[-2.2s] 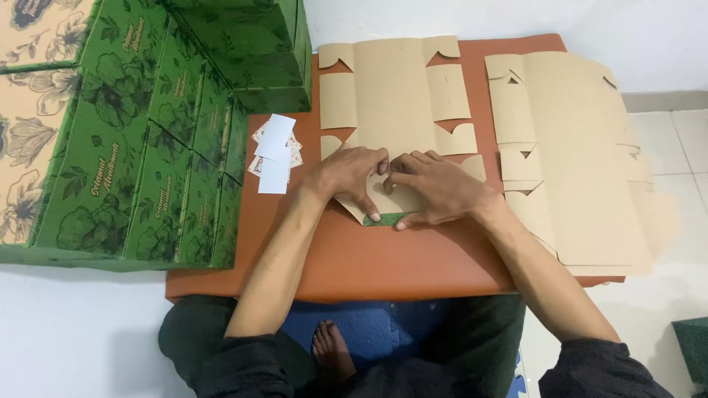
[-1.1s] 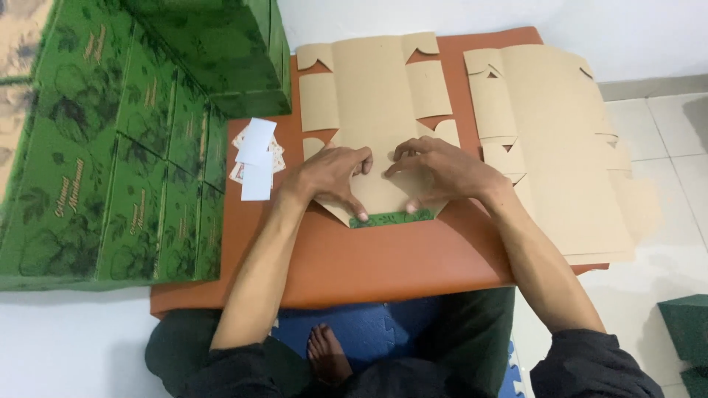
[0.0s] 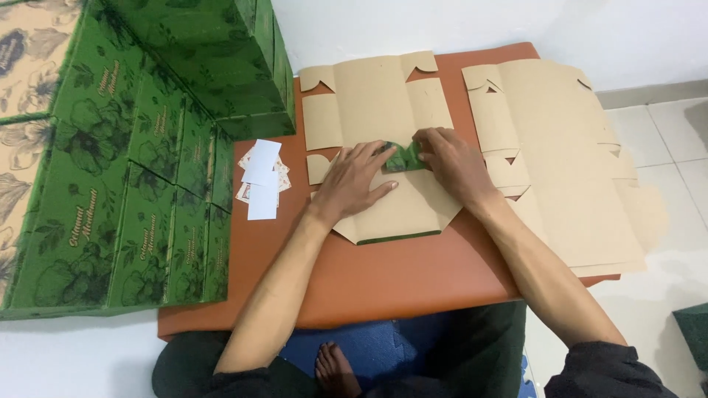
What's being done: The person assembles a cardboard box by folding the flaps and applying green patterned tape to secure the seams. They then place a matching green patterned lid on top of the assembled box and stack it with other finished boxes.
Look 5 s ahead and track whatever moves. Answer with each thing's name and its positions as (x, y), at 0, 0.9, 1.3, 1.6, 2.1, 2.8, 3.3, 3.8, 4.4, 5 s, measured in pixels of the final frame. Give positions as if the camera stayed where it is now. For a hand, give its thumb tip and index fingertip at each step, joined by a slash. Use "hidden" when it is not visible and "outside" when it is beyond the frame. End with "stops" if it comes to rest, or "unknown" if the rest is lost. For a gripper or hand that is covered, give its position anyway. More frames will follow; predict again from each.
tan cardboard box blank with green floral outside: (383, 146) (380, 146) (380, 145) (382, 144) (381, 145) (381, 146) (381, 147) (381, 147) (382, 140) (383, 119)
left hand: (392, 184)/(395, 150) (392, 184)/(392, 154) (327, 140)/(325, 149) (331, 130)/(334, 136) (349, 168)/(352, 145) (345, 177)/(349, 160) (354, 179)/(344, 138) (335, 174)/(345, 145) (383, 218)/(388, 216) (367, 145)/(292, 76)
right hand: (421, 158)/(417, 137) (411, 165)/(411, 157) (406, 166)/(405, 160) (401, 166)/(405, 157) (399, 169)/(385, 165) (397, 168)/(383, 167) (384, 181)/(377, 148) (433, 153)/(420, 142) (428, 139)/(425, 149) (443, 128)/(459, 121)

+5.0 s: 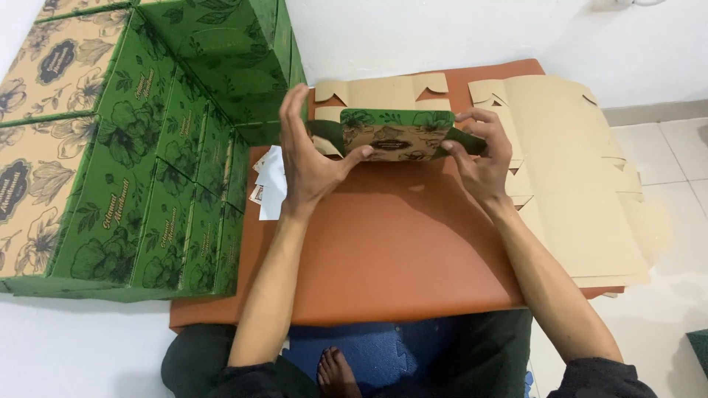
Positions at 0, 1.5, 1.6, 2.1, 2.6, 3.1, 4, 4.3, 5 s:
tan cardboard box blank with green floral outside: (389, 127) (393, 143) (393, 143) (394, 143) (393, 142) (391, 152) (394, 152) (393, 154) (394, 168)
left hand: (373, 150)/(307, 86) (386, 170)/(368, 130) (390, 179)/(380, 139) (391, 185)/(378, 147) (389, 187)/(380, 149) (367, 159)/(358, 128) (370, 151)/(350, 137) (350, 143)/(333, 177) (375, 197)/(384, 172)
right hand: (446, 137)/(461, 131) (400, 173)/(391, 151) (395, 181)/(393, 153) (397, 177)/(393, 152) (411, 169)/(394, 147) (417, 161)/(410, 157) (431, 148)/(445, 114) (456, 134)/(450, 163) (408, 183)/(401, 170)

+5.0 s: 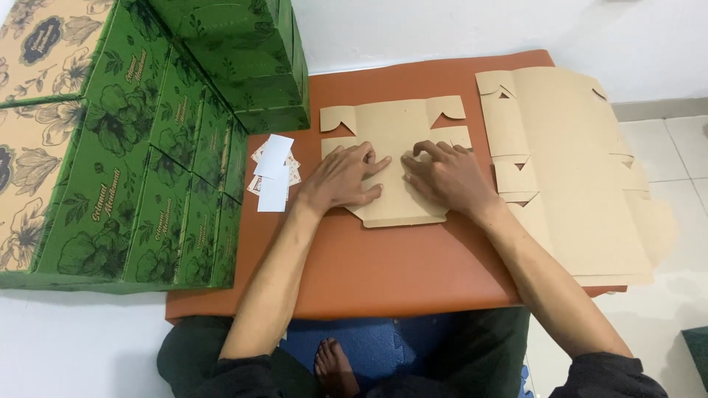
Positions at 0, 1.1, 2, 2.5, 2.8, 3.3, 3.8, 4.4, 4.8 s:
tan cardboard box blank with green floral outside: (397, 160) (398, 160) (393, 174) (400, 174) (398, 182) (397, 165) (394, 156) (393, 145) (393, 145)
left hand: (377, 190)/(387, 164) (393, 183)/(389, 145) (371, 175)/(381, 155) (395, 211)/(385, 167) (366, 193)/(388, 164) (368, 143)/(375, 139) (374, 154)/(381, 139) (401, 195)/(396, 158) (398, 190)/(400, 186)
right hand: (412, 176)/(404, 162) (412, 160)/(414, 136) (395, 195)/(398, 153) (406, 165)/(429, 158) (403, 176)/(415, 177) (404, 183)/(413, 183) (411, 177)/(411, 157) (448, 149)/(464, 156) (413, 172)/(409, 174)

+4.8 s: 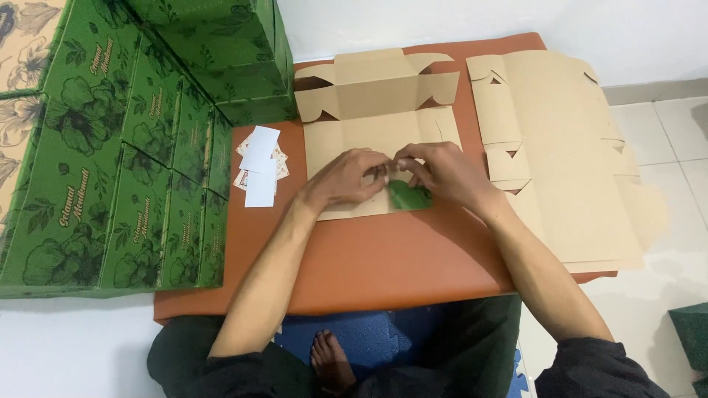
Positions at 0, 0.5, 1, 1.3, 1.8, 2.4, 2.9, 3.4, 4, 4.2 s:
left hand: (389, 182)/(391, 177) (388, 199)/(393, 177) (388, 198)/(393, 176) (368, 173)/(372, 172) (348, 137)/(343, 169) (373, 172)/(367, 182) (350, 212)/(347, 183) (349, 196)/(348, 179) (348, 190)/(347, 175) (349, 188)/(359, 175)
right hand: (404, 162)/(399, 165) (429, 193)/(423, 181) (427, 207)/(426, 191) (411, 201)/(423, 192) (398, 198)/(409, 194) (381, 196)/(397, 187) stops

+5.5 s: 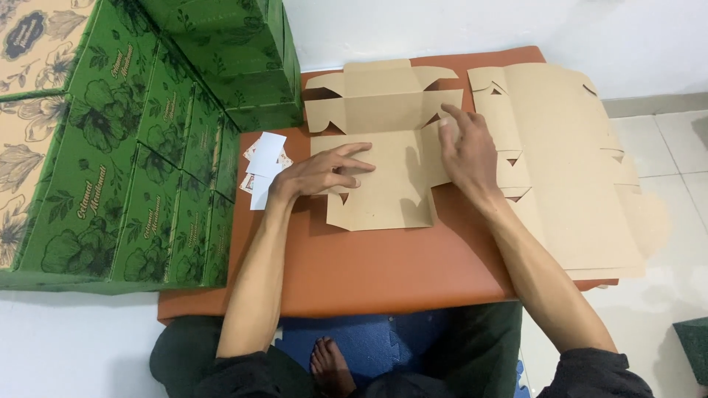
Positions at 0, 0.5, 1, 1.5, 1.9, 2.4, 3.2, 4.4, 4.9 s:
left hand: (355, 189)/(374, 174) (366, 186)/(383, 160) (369, 188)/(385, 168) (367, 188)/(385, 166) (363, 159)/(379, 155) (333, 119)/(335, 138) (357, 172)/(363, 138) (372, 181)/(364, 133) (339, 173)/(354, 101)
right hand: (444, 123)/(443, 106) (414, 161)/(401, 152) (420, 171)/(416, 144) (424, 182)/(419, 150) (404, 166)/(409, 143) (398, 167)/(397, 150) (382, 178)/(380, 153) (390, 164)/(386, 139) (438, 124)/(454, 97)

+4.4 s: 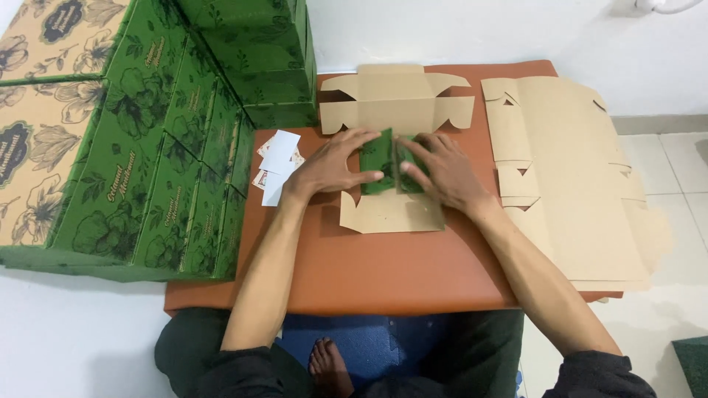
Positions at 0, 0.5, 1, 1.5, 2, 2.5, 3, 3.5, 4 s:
tan cardboard box blank with green floral outside: (394, 148) (400, 149) (392, 164) (393, 159) (427, 137) (427, 128) (450, 121) stops
left hand: (385, 183)/(379, 135) (353, 173)/(372, 103) (343, 166)/(354, 151) (352, 150)/(359, 130) (396, 197)/(398, 167) (377, 190)/(370, 186) (388, 165)/(392, 161) (400, 157)/(405, 148) (405, 157)/(399, 152)
right hand: (402, 167)/(399, 143) (451, 130)/(468, 105) (450, 126)/(455, 108) (465, 126)/(457, 128) (496, 130)/(481, 134) (457, 164)/(446, 157) (437, 156)/(434, 151) (422, 157)/(421, 155) (454, 141)/(445, 144)

